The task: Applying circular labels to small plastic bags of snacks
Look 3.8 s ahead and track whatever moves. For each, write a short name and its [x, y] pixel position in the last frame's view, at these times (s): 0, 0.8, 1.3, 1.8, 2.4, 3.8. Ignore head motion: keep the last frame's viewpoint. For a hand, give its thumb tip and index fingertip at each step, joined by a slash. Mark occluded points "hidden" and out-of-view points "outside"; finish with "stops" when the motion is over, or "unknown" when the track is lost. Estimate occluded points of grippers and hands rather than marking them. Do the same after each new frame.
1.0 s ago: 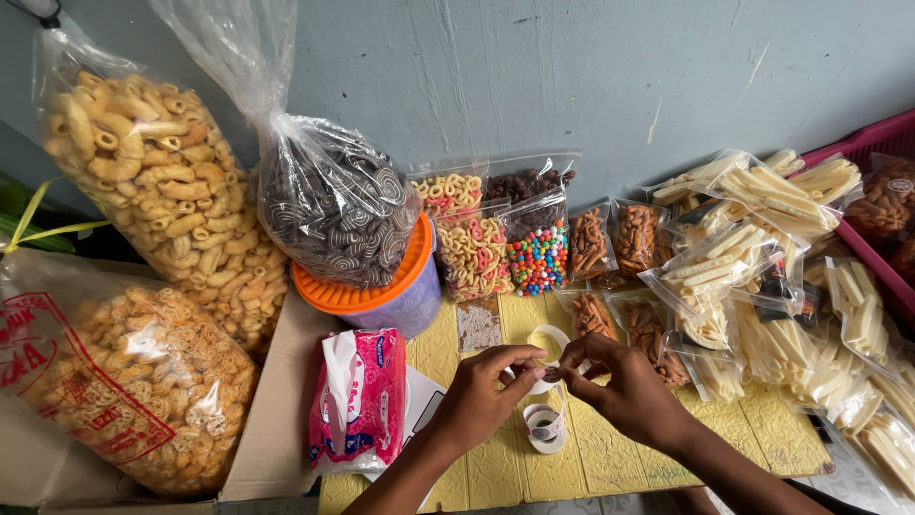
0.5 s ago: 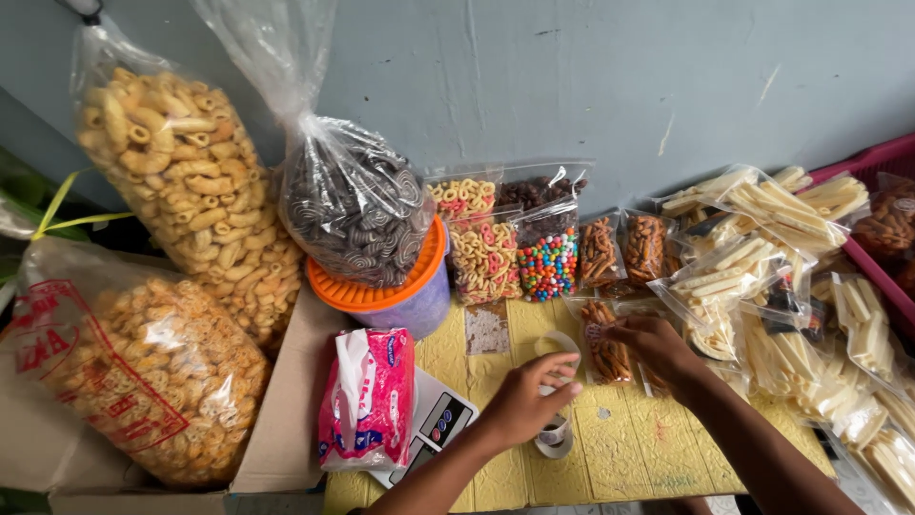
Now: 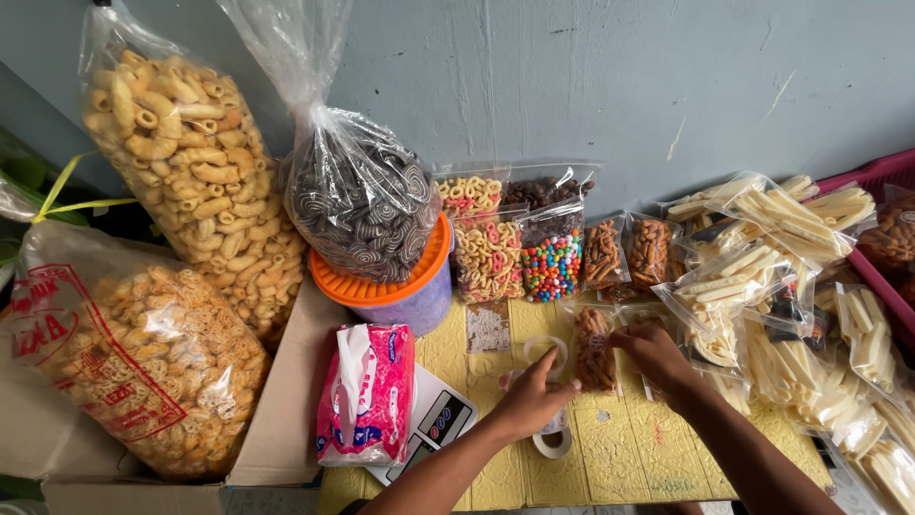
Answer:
small clear bag of brown snack sticks: [593, 352] [583, 361] [588, 358] [563, 352] [558, 357] [563, 363]
round sticker label: [598, 342] [584, 352] [593, 332] [591, 358] [570, 373] [567, 374]
left hand: [581, 383]/[556, 344] [586, 390]/[550, 339] [595, 404]/[550, 322] [564, 375]/[547, 320] [568, 393]/[532, 319] [571, 392]/[541, 325]
right hand: [608, 339]/[601, 350] [604, 347]/[589, 353] [618, 338]/[595, 333] [608, 352]/[611, 364] [590, 372]/[586, 382] [581, 375]/[579, 382]

